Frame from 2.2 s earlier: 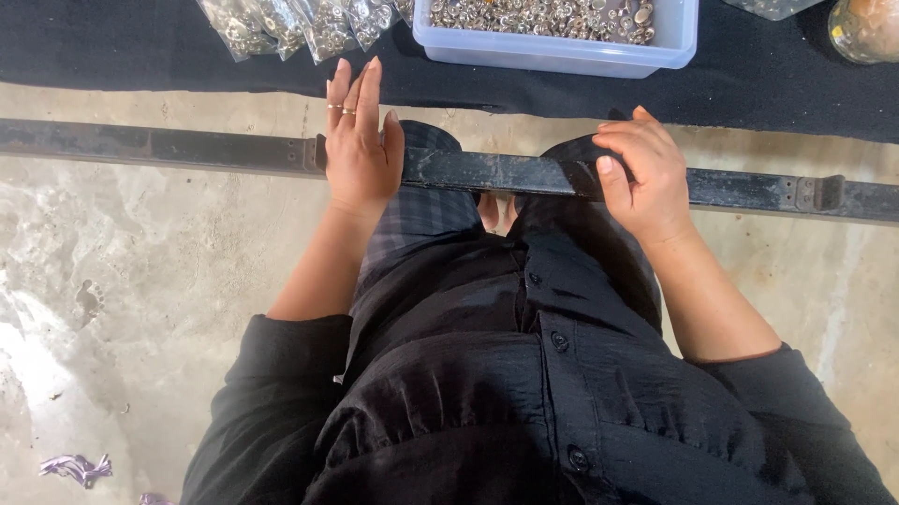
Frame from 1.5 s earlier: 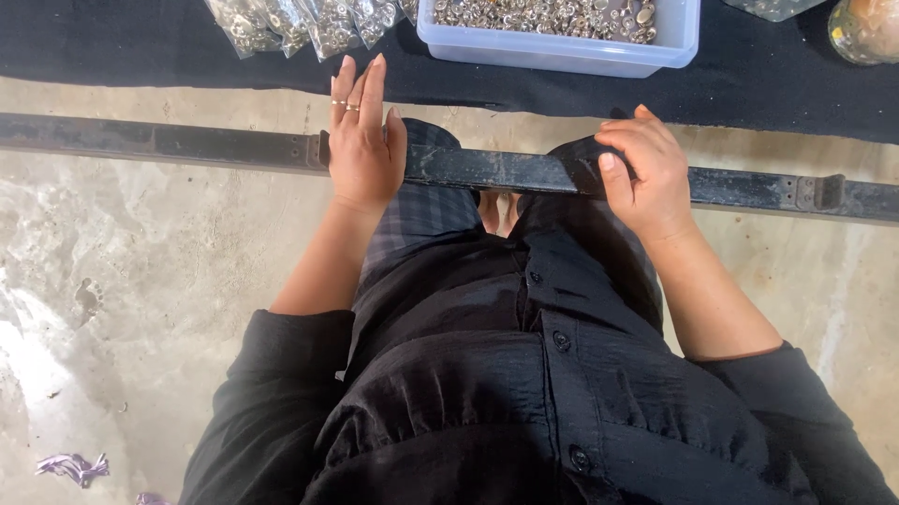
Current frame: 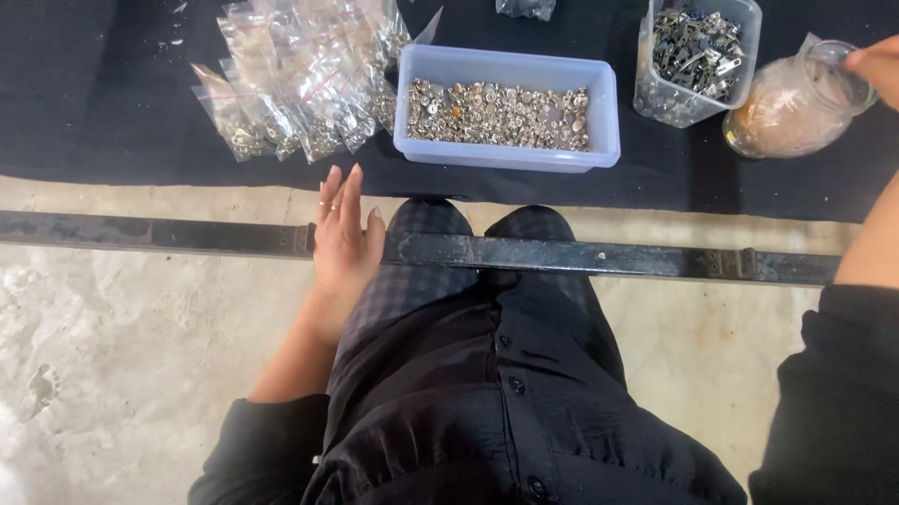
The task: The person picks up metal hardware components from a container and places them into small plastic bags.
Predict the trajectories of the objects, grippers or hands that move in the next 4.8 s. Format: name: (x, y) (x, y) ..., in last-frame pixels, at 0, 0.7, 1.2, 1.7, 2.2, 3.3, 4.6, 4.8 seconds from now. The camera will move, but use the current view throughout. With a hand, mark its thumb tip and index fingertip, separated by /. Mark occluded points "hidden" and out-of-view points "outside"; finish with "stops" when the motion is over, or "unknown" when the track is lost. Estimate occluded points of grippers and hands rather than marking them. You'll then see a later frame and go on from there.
small clear zip bag: hidden (840, 28) (518, 159) (499, 191) (502, 209) (485, 282) (466, 220) (466, 231)
left hand: (370, 210)/(358, 171) (449, 203)/(442, 150) (483, 152)/(504, 116) (499, 181)/(511, 169) (512, 218)/(514, 212) (510, 315)/(522, 288) (477, 236)/(494, 196) (468, 239)/(489, 204)
right hand: (845, 55)/(846, 62) outside (555, 174)/(557, 180) (527, 215)/(527, 197) (509, 219)/(504, 215) (504, 308)/(498, 306) (507, 170)/(503, 165) (489, 116)/(474, 113)

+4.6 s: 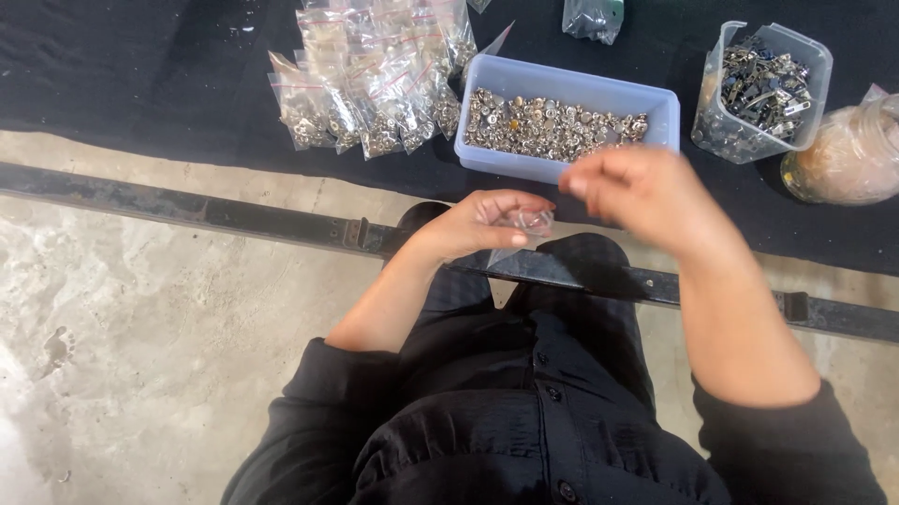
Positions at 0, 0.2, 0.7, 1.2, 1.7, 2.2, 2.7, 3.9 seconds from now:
small clear zip bag: (520, 229) (517, 239) (511, 242) (509, 242) (508, 243) (506, 240) (506, 241) (546, 94)
left hand: (530, 246)/(550, 208) (519, 248)/(542, 216) (513, 254)/(536, 219) (511, 253)/(533, 218) (513, 251)/(534, 219) (510, 251)/(530, 219) (512, 258)/(532, 219) (569, 117)/(556, 53)
right hand: (572, 184)/(567, 179) (553, 129)/(538, 124) (555, 133)/(544, 136) (534, 109)/(525, 145) (614, 151)/(601, 143) (582, 138)/(571, 135) (599, 171)/(583, 128) (616, 127)/(613, 116)

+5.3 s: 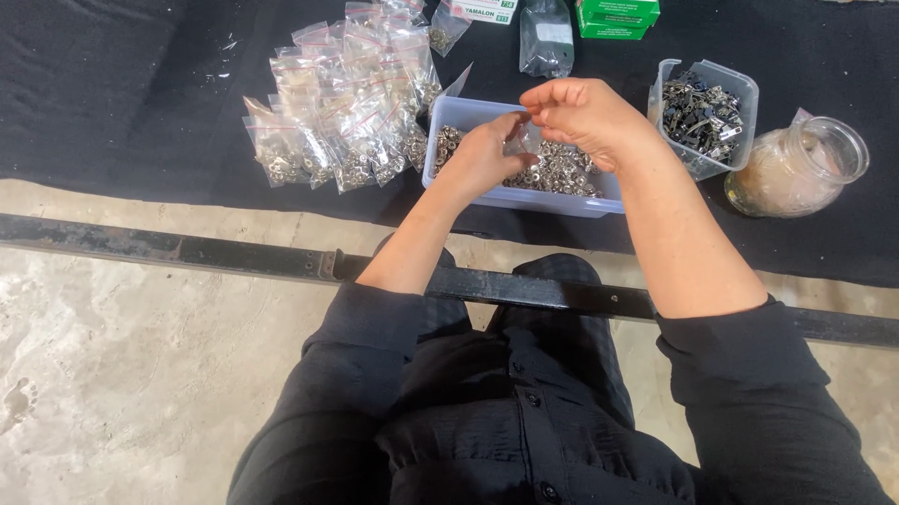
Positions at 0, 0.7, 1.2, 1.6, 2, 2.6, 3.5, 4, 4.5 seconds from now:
small clear zip bag: (521, 139) (506, 120) (508, 122) (510, 128) (517, 135) (520, 134) (525, 141) (535, 115) (541, 119)
pinch of silver metal fasteners: hidden hidden (564, 164) (568, 164) (552, 121) (539, 108) hidden hidden hidden
left hand: (535, 161)/(527, 122) (522, 135)/(510, 95) (524, 137)/(513, 98) (526, 142)/(516, 101) (531, 155)/(522, 108) (531, 152)/(526, 114) (530, 142)/(536, 99) (538, 158)/(551, 140) (534, 129)/(556, 118)
right hand: (534, 117)/(523, 102) (561, 189)/(542, 163) (562, 173)/(552, 170) (560, 162)/(561, 150) (548, 119)/(548, 110) (539, 119)/(524, 112) (552, 130)/(537, 130) (550, 92)/(551, 57) (564, 95)/(565, 104)

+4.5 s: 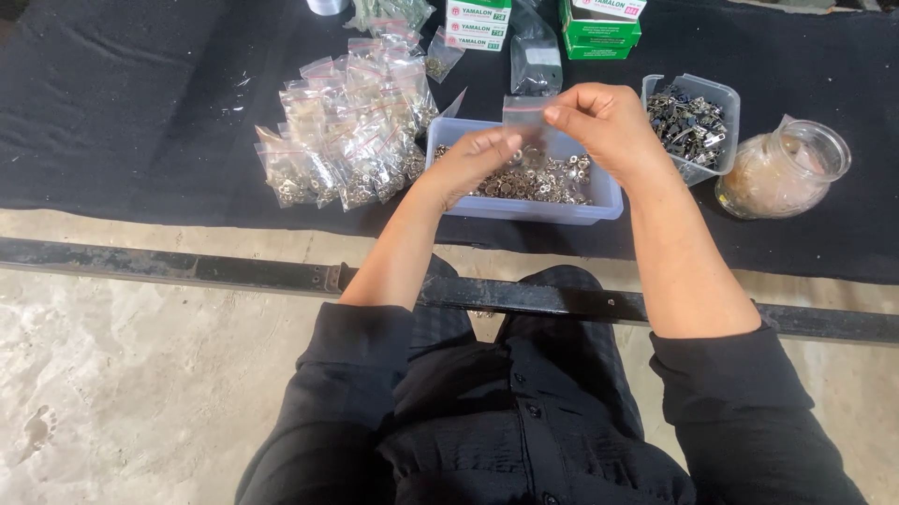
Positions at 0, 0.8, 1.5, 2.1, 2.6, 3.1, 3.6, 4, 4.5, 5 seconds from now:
small clear zip bag: (527, 132) (516, 173) (379, 143) (399, 162) stops
small clear zip bag: hidden hidden hidden hidden hidden hidden hidden hidden (694, 171) (556, 240)
left hand: (519, 141)/(541, 131) (518, 173)/(535, 167) (374, 129)/(387, 133) (395, 152)/(400, 131) (374, 129)/(360, 90) (499, 190)/(494, 148) (495, 196)/(502, 161) (495, 196)/(504, 163) (572, 240)/(561, 178) (578, 278)/(578, 202)
right hand: (545, 109)/(548, 118) (536, 146)/(543, 156) (608, 202)/(610, 185) (602, 223)/(601, 210) (595, 224)/(594, 216) (864, 135)/(862, 138) (803, 145)/(809, 164) (802, 150)/(802, 159) (731, 159)/(722, 160) (570, 234)/(555, 241)

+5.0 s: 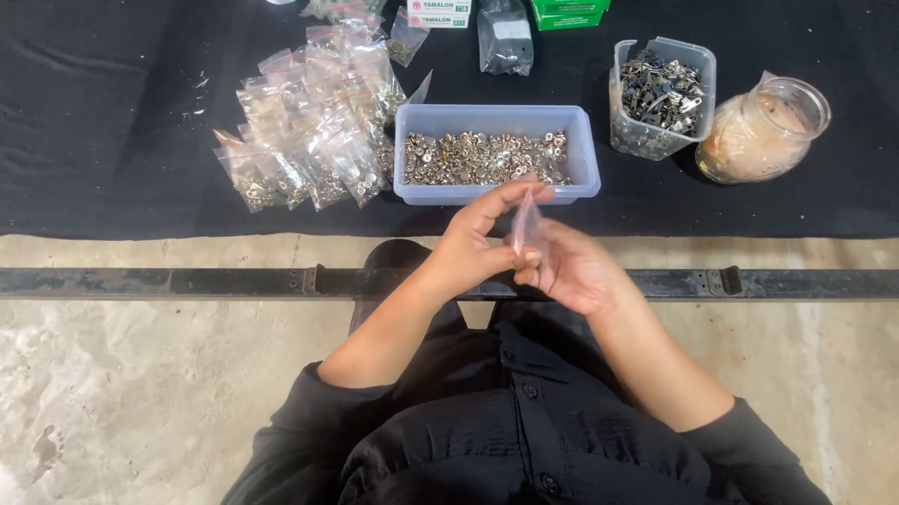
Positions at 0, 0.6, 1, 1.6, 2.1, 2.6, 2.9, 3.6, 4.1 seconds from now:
small clear zip bag: (525, 227) (528, 285) (539, 237) (525, 244) (511, 252) (498, 301) (494, 324) (438, 242) (441, 253)
left hand: (548, 266)/(543, 187) (530, 304)/(548, 267) (530, 252)/(523, 210) (520, 239)/(522, 244) (498, 237)/(499, 243) (511, 291)/(539, 273) (507, 326)/(551, 301) (446, 251)/(468, 217) (452, 266)/(471, 239)
right hand: (541, 220)/(527, 228) (537, 251)/(525, 245) (560, 225)/(574, 227) (538, 247)/(543, 245) (509, 271)/(517, 248) (526, 284)/(510, 287) (527, 309)/(511, 323) (518, 182)/(504, 173) (413, 173)/(409, 145)

